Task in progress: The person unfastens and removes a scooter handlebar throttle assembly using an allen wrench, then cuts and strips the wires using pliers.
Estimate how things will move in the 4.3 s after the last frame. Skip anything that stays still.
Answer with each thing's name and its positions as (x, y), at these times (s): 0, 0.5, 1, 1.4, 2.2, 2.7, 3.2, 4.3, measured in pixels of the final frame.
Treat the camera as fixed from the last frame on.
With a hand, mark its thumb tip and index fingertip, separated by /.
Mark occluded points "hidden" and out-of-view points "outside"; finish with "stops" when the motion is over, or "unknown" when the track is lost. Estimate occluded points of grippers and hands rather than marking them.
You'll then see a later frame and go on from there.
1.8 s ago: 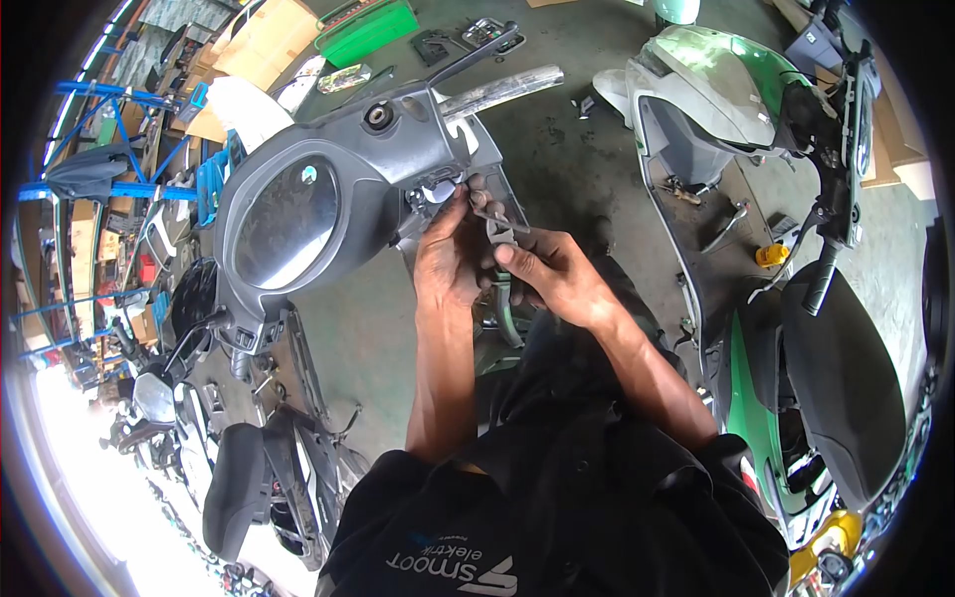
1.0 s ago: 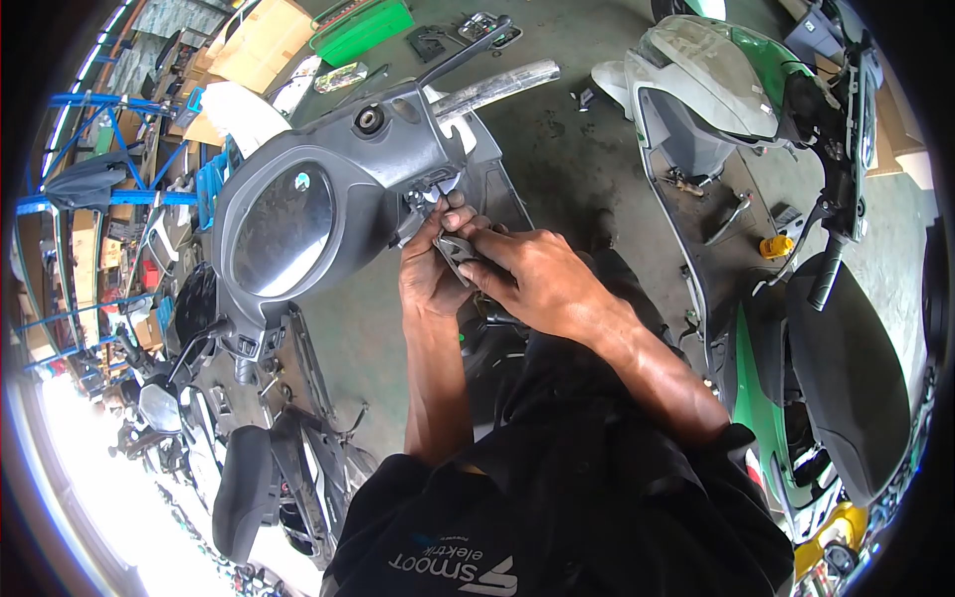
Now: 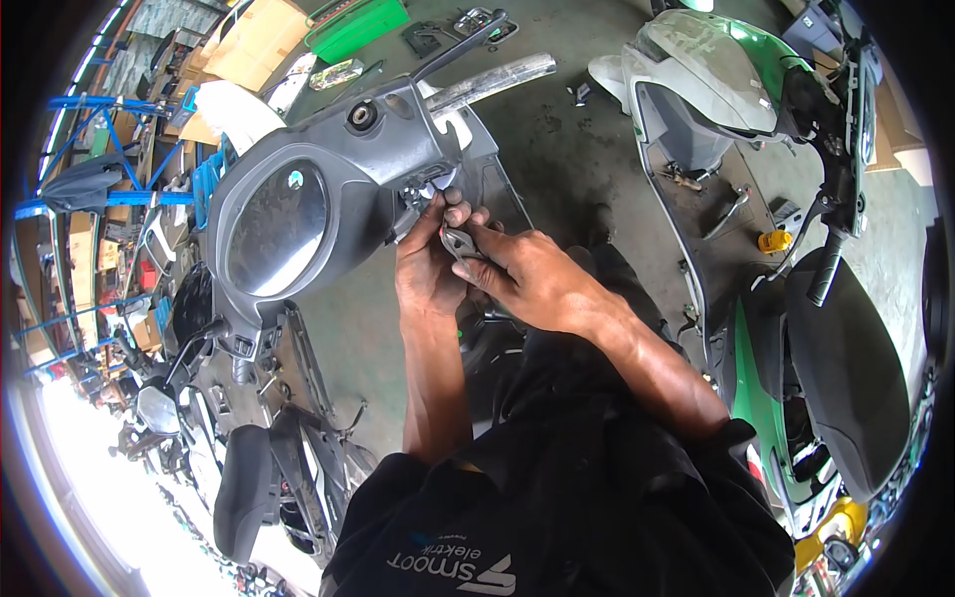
cutting pliers with grey-green handles: (470, 257) (481, 270) (544, 253) (536, 264) (683, 278) (592, 266) (554, 225) (546, 313)
short scooter cable with red and white wires: (443, 209) (444, 216) (469, 238) (479, 229) (497, 218) (500, 219) (487, 228) (496, 232)
left hand: (427, 199)/(449, 198) (425, 199)/(443, 192) (455, 206)/(455, 198) (462, 205)/(470, 204) (481, 192)/(491, 188) (485, 191)/(493, 186) (474, 220)/(475, 222) (481, 212)/(483, 221)
right hand: (466, 268)/(476, 249) (462, 285)/(474, 271) (521, 227)/(517, 254) (508, 261)/(506, 264) (680, 240)/(676, 239) (575, 233)/(575, 239) (519, 225)/(522, 216) (535, 292)/(524, 267)

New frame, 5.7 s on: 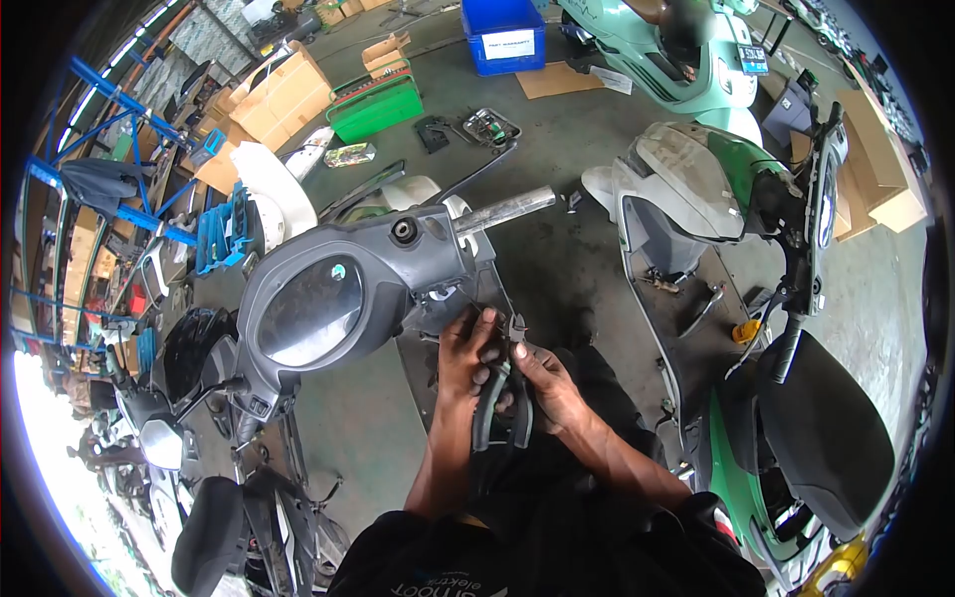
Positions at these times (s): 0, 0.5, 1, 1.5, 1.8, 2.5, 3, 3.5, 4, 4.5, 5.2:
cutting pliers with grey-green handles: (507, 373) (520, 369) (521, 366) (537, 370) (536, 386) (506, 370) (508, 372) (515, 368) (529, 373) (519, 362) (510, 354)
short scooter cable with red and white wires: (497, 318) (505, 313) (501, 310) (498, 308) (501, 306) (488, 313) (494, 318) (485, 313) (496, 304) (497, 300) (490, 297)
left hand: (489, 307)/(501, 319) (487, 298)/(505, 315) (476, 293)/(504, 308) (457, 287)/(485, 299) (469, 292)/(492, 298) (468, 302)/(488, 310) (463, 299)/(488, 308) (449, 297)/(472, 308) (466, 289)/(489, 291) (469, 290)/(492, 289) (467, 289)/(496, 295)
right hand: (522, 343)/(492, 357) (533, 330)/(504, 352) (544, 321)/(505, 344) (571, 322)/(527, 339) (554, 343)/(518, 366) (512, 336)/(488, 360) (518, 335)/(487, 362) (535, 334)/(497, 350) (535, 344)/(519, 363) (517, 334)/(510, 350) (505, 331)/(497, 335)

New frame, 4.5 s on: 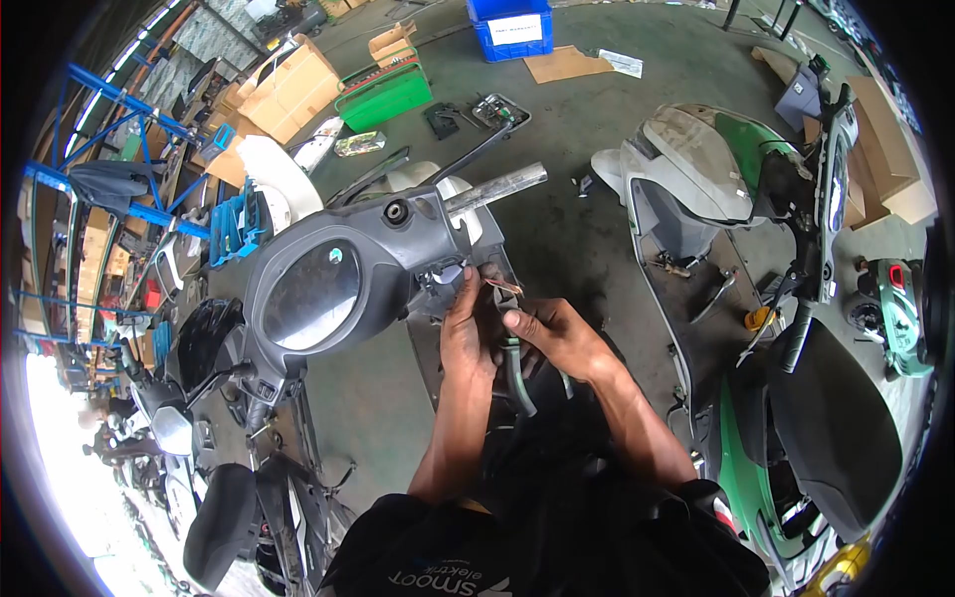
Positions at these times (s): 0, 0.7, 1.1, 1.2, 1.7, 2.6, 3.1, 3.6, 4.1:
cutting pliers with grey-green handles: (513, 343) (505, 335) (513, 335) (513, 334) (521, 345) (651, 392) (648, 397) (640, 389) (598, 348)
black throttle grip assembly with cable: hidden hidden hidden hidden hidden (502, 388) (492, 393) (498, 388) (551, 358)
short scooter cable with red and white wires: (497, 282) (489, 279) (498, 284) (499, 284) (467, 290) (422, 258) stops
left hand: (464, 271)/(488, 270) (462, 270)/(491, 276) (471, 276)/(494, 285) (472, 275)/(497, 285) (451, 283)/(469, 291) (492, 369)/(492, 374) (510, 376)/(506, 380) (486, 383)/(494, 387) (547, 371)/(531, 353)
right hand: (509, 314)/(505, 332) (498, 311)/(493, 316) (513, 316)/(495, 319) (515, 316)/(494, 315) (535, 328)/(512, 319) (665, 373)/(653, 376) (659, 379)/(648, 387) (650, 365)/(637, 373) (602, 315)/(581, 332)

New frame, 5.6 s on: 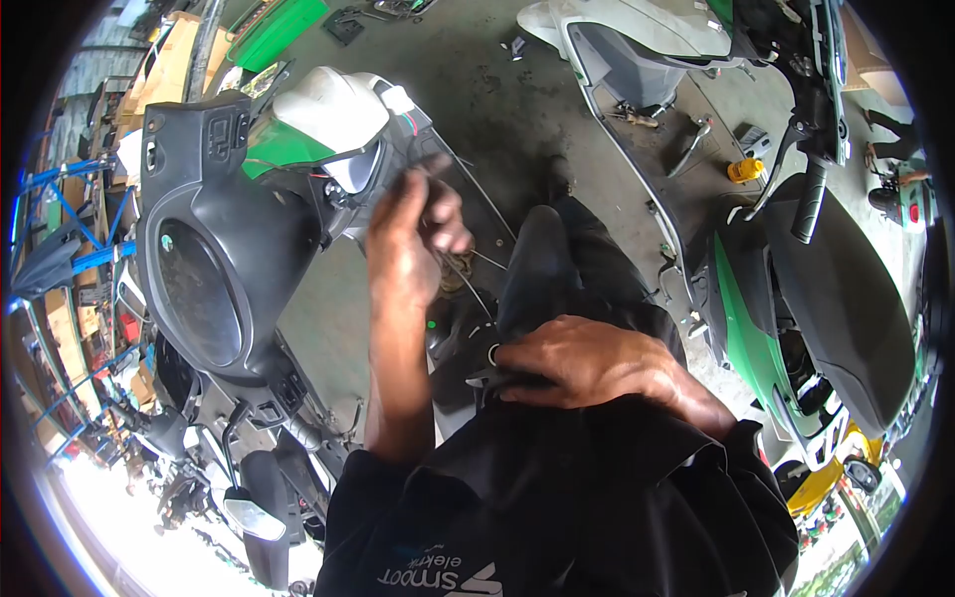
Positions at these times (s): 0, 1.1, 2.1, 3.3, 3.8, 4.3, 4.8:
cutting pliers with grey-green handles: (515, 382) (571, 268) (571, 264) (589, 275) (571, 283) (590, 289) (583, 293)
black throttle grip assembly with cable: (501, 358) hidden (538, 303) (532, 273) (535, 250) (537, 264) hidden
left hand: (409, 171)/(444, 163) (524, 256)/(530, 269) (528, 278)/(538, 286) (523, 268)/(534, 274) (515, 245)/(530, 232) (524, 269)/(529, 266) (433, 180)/(459, 242)
right hand: (512, 397)/(510, 369) (560, 268)/(562, 260) (564, 248)/(570, 250) (603, 230)/(557, 248) (592, 241)/(558, 236) (607, 223)/(565, 259) (594, 226)/(555, 273)

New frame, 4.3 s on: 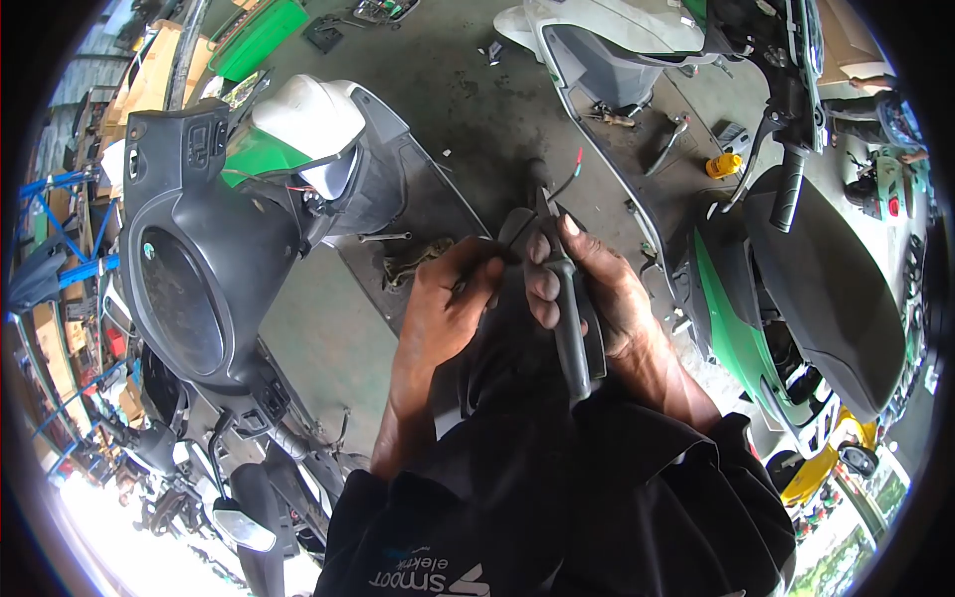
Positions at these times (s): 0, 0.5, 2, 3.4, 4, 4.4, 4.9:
cutting pliers with grey-green handles: (563, 284) (553, 286) (569, 192) (537, 294) (507, 281) (511, 293) (575, 324)
left hand: (498, 267)/(503, 264) (401, 179)/(428, 239) (170, 91)/(229, 133) (131, 184)/(209, 225) (116, 146)/(149, 181) (181, 75)/(231, 134) (121, 135)/(207, 201)
right hand: (577, 216)/(537, 254) (561, 217)/(526, 267) (636, 54)/(511, 138) (612, 122)/(487, 241) (602, 97)/(433, 197) (576, 100)/(444, 244) (676, 141)/(510, 275)

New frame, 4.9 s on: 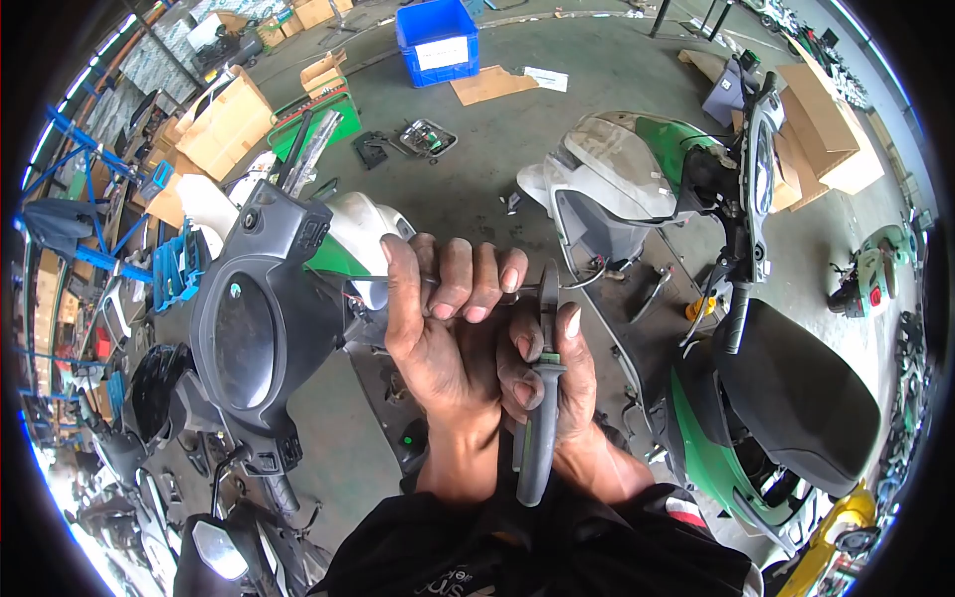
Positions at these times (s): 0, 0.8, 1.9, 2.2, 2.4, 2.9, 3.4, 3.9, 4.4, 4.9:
cutting pliers with grey-green handles: (545, 370) (650, 334) (554, 366) (571, 366) (567, 365) (543, 390) (530, 428) (526, 431) (543, 428) (550, 429)
black throttle grip assembly with cable: hidden (452, 303) (495, 397) (504, 404) (509, 399) (486, 369) (493, 376) (503, 383) (510, 388) (514, 389)
left hand: (379, 245)/(422, 295) (251, 308)/(293, 329) (482, 391)/(494, 411) (499, 393)/(501, 412) (508, 397)/(512, 410) (487, 371)/(495, 363) (494, 370)/(496, 368) (502, 382)/(502, 376) (510, 391)/(510, 386) (514, 391)/(511, 389)
right hand: (586, 304)/(522, 351) (687, 269)/(659, 266) (560, 332)/(551, 334) (563, 342)/(556, 336) (552, 347)/(551, 348) (553, 369)/(536, 364) (529, 405)/(513, 404) (536, 402)/(512, 424) (545, 384)/(527, 424) (555, 388)/(532, 427)

